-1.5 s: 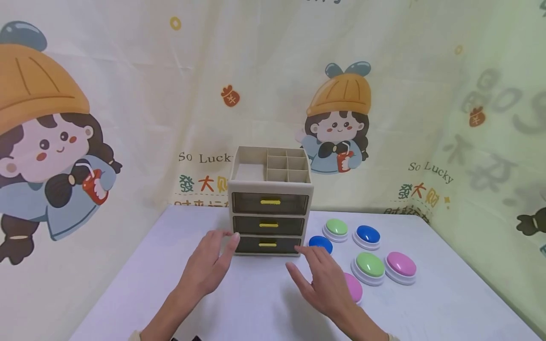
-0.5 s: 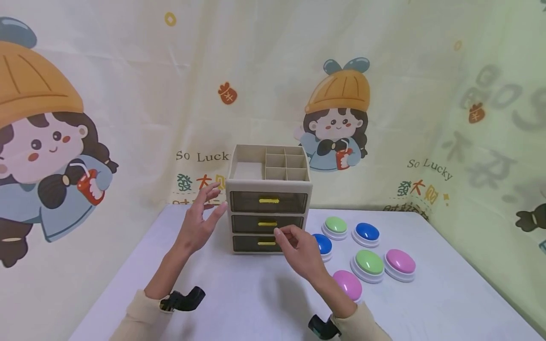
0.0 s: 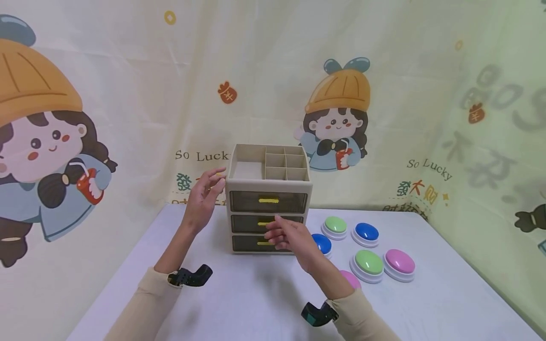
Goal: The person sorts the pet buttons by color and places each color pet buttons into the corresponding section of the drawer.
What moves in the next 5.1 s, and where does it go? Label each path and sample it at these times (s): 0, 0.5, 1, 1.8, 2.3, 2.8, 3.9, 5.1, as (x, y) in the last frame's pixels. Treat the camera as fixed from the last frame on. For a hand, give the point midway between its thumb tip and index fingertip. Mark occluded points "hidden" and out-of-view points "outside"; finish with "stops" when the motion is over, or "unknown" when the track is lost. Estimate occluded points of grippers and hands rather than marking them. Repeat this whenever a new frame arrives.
translucent gray drawer with gold handle: (269, 202) (269, 202) (268, 201) (268, 204) (269, 216) (272, 228) stops
right hand: (270, 224) (270, 209) (269, 203) (268, 206) (269, 224) (272, 239) (269, 278) (325, 263)

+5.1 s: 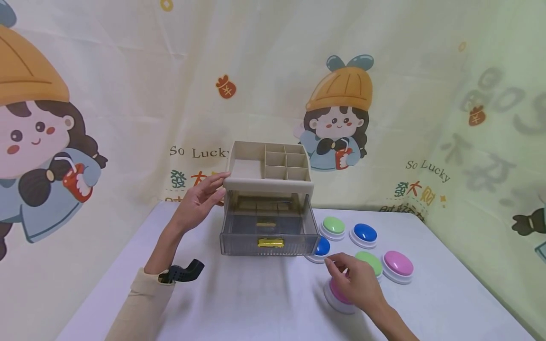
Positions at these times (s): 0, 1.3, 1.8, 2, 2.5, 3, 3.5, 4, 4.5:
green pet button with white base: (369, 262) (369, 262) (369, 262) (366, 266) (366, 266) (368, 259) (364, 250) (362, 245) (356, 239)
right hand: (326, 266) (363, 257) (365, 258) (364, 262) (364, 264) (369, 255) (368, 245) (368, 237) (361, 232)

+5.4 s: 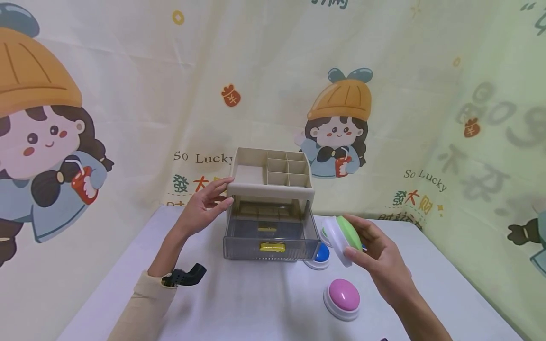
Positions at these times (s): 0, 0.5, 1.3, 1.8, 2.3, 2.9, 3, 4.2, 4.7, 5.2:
green pet button with white base: (343, 239) (324, 230) (296, 218) (283, 212) (271, 210) (258, 213) (256, 215) (251, 231) stops
right hand: (347, 234) (327, 224) (296, 213) (282, 207) (266, 206) (252, 212) (250, 214) (261, 198) (280, 192) (306, 185)

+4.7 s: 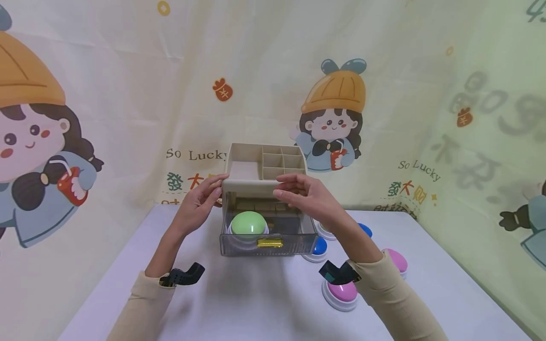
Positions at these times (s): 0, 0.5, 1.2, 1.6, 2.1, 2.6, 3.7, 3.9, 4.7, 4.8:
right hand: (276, 187) (302, 179) (331, 174) (334, 181) (338, 188) (337, 196) (332, 212) (330, 212) (327, 223) (327, 224)

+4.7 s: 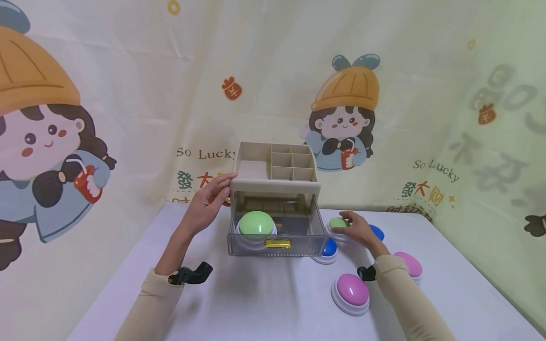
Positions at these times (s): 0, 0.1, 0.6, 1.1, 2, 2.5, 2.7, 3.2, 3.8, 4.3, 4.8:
green pet button with white base: (338, 227) (338, 227) (339, 227) (345, 218) (347, 212) (346, 211) (346, 210) (347, 208) (348, 206) (343, 206) (333, 207)
right hand: (337, 224) (337, 225) (337, 226) (344, 216) (349, 208) (348, 206) (347, 206) (349, 205) (352, 202) (347, 202) (335, 203)

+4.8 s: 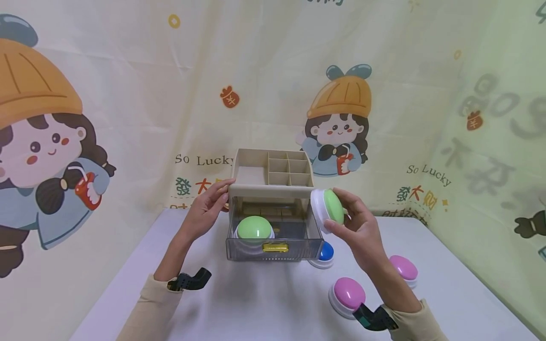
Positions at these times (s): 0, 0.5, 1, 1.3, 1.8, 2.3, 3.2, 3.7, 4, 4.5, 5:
green pet button with white base: (328, 209) (311, 209) (301, 212) (297, 215) (294, 221) (294, 223) (293, 231) stops
right hand: (331, 206) (311, 206) (298, 211) (293, 214) (288, 221) (288, 222) (302, 208) (299, 231) (291, 248) (280, 266) (268, 273)

